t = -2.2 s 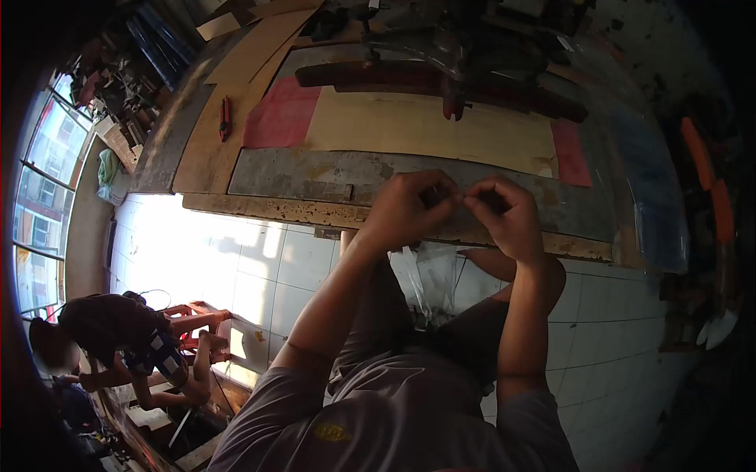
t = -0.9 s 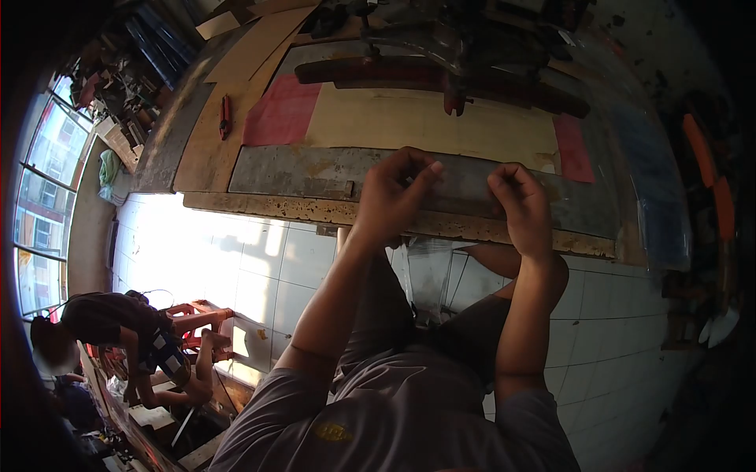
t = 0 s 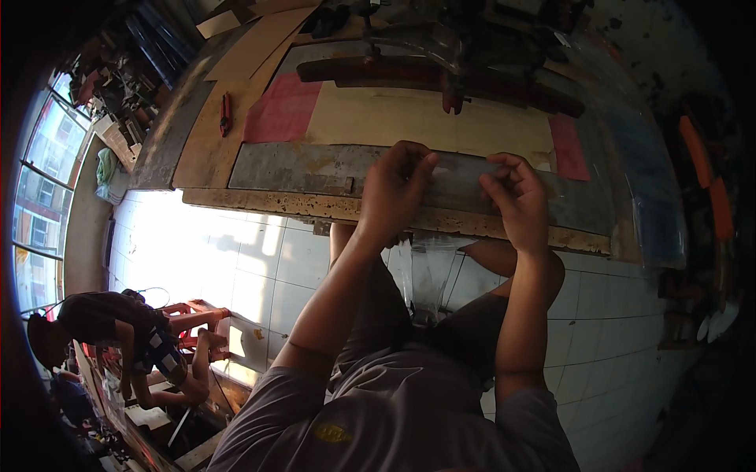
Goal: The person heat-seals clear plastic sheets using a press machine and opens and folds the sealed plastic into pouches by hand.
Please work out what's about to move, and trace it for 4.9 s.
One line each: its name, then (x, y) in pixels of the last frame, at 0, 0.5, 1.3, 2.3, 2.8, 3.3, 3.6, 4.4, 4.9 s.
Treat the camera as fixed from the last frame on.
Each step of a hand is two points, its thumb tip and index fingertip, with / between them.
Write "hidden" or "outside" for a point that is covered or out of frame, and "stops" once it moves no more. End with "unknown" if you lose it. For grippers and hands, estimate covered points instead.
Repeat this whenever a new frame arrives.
clear plastic sheet pouch: (449, 224) (452, 219) (450, 174) (447, 167) (447, 169) (447, 176) (448, 176) stops
left hand: (433, 158)/(428, 160) (441, 167)/(433, 152) (428, 124)/(437, 115) (443, 145)/(438, 116) (440, 153)/(436, 121) (437, 137)/(433, 111) (438, 141)/(437, 117) (445, 144)/(442, 117) (446, 147)/(445, 115)
right hand: (483, 179)/(488, 161) (486, 171)/(492, 159) (477, 127)/(471, 116) (464, 148)/(474, 116) (464, 147)/(469, 114) (462, 141)/(468, 111) (463, 137)/(469, 112) stops

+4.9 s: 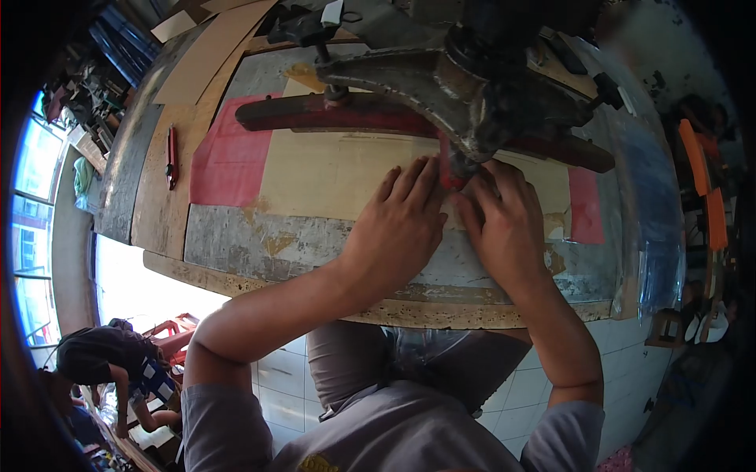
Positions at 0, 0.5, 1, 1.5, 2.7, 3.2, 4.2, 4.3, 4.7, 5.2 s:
clear plastic sheet pouch: (446, 262) (448, 261) (447, 262) (448, 264) (443, 264) (446, 277) (425, 362) (425, 362) (415, 362) (409, 362)
left hand: (439, 220)/(441, 173) (441, 218)/(437, 176) (440, 218)/(437, 176) (443, 217)/(437, 175) (442, 217)/(436, 173) (442, 217)/(436, 174) (408, 334)/(411, 305) (408, 332)/(410, 306) (405, 329)/(409, 308) (402, 329)/(409, 308)

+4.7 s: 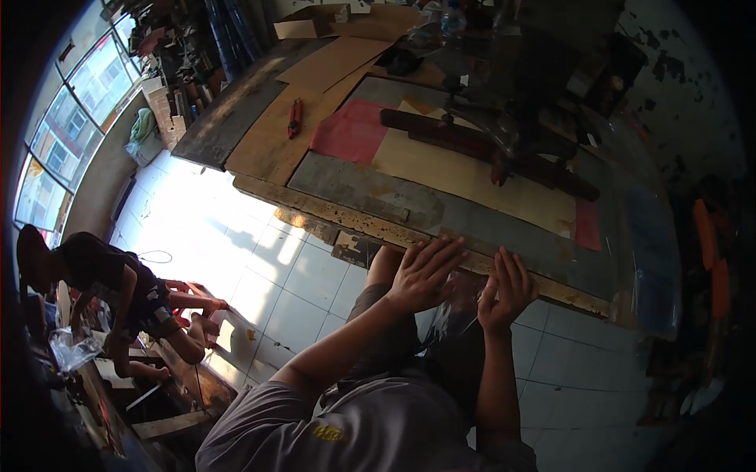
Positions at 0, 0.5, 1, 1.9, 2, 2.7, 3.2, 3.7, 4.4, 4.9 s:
clear plastic sheet pouch: (456, 304) (450, 306) (449, 308) (450, 307) (449, 306) (446, 310) (447, 313) (448, 316) (447, 319) (445, 310)
left hand: (452, 278)/(463, 251) (449, 280)/(463, 252) (450, 279)/(463, 252) (450, 277)/(462, 252) (450, 277)/(461, 252) (451, 280)/(462, 253) (453, 282)/(462, 255) (449, 284)/(458, 261) (454, 295)/(448, 269) (437, 295)/(456, 283)

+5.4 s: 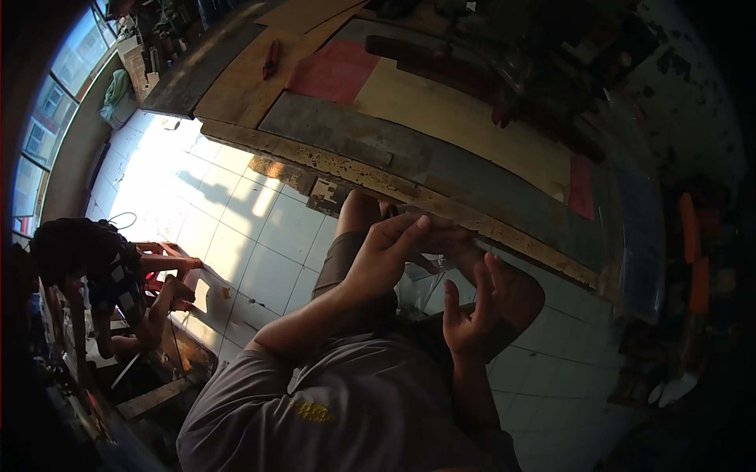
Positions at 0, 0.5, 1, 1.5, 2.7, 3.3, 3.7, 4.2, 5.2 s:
clear plastic sheet pouch: (428, 264) (430, 252) (416, 229) (418, 261) (447, 303) (451, 308) (456, 305) (457, 306) (453, 291)
left hand: (424, 218)/(451, 224) (413, 206)/(448, 217) (351, 175)/(416, 166) (240, 191)/(229, 169) (424, 265)/(437, 290) (460, 285)/(463, 294) (455, 279)/(455, 286) (461, 283)/(462, 291) (460, 310)/(473, 296)
right hand: (448, 285)/(477, 262) (426, 277)/(467, 238) (393, 293)/(452, 256) (482, 310)/(496, 258) (503, 313)/(501, 310) (485, 331)/(497, 311) (446, 334)/(477, 285) (441, 337)/(477, 281) (471, 309)/(482, 289)

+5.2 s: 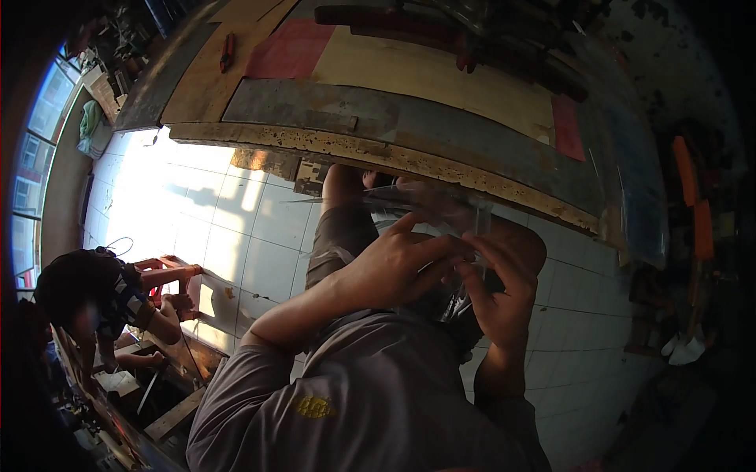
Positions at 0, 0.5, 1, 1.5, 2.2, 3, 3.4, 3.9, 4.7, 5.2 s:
clear plastic sheet pouch: (437, 248) (454, 259) (466, 262) (467, 260) (464, 223) (468, 195) stops
left hand: (448, 268)/(460, 251) (456, 265)/(468, 251) (420, 258)/(425, 217) (384, 222)/(375, 210) (402, 143)/(401, 120) (404, 141)/(409, 112) (399, 132)/(405, 112) (407, 147)/(412, 119) (399, 133)/(406, 108) (395, 128)/(407, 123)
right hand: (460, 266)/(468, 241) (469, 265)/(475, 246) (514, 254)/(514, 245) (553, 247)/(555, 237) (571, 189)/(563, 186) (570, 177)/(563, 179) (568, 179)/(563, 178) (569, 180)/(563, 179) (568, 180)/(562, 177) (565, 182)/(562, 173)

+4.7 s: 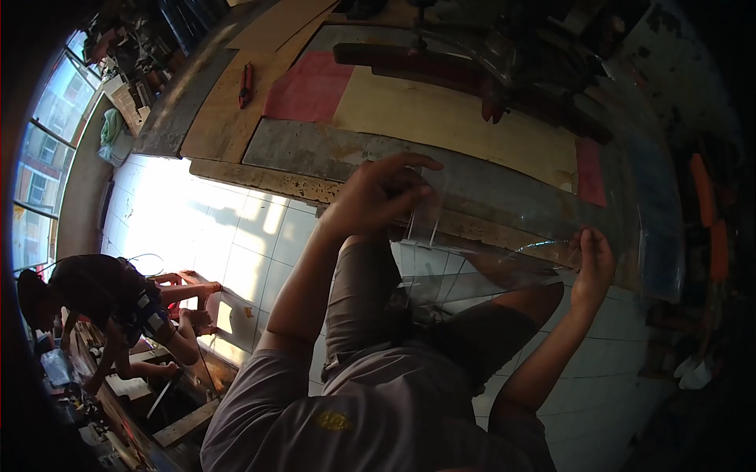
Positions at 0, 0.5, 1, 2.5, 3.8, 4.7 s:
clear plastic sheet pouch: (490, 250) (489, 251) (478, 253) (473, 261) (483, 246) (483, 242)
left hand: (422, 193)/(430, 166) (418, 187)/(430, 181) (428, 195)/(434, 163) (423, 189)/(432, 161) (421, 185)/(424, 141) (418, 188)/(426, 154)
right hand: (587, 232)/(582, 226) (585, 234)/(582, 224) (571, 243)/(570, 243) (570, 251)/(581, 253) (583, 223)/(586, 213) (583, 225)/(586, 217)

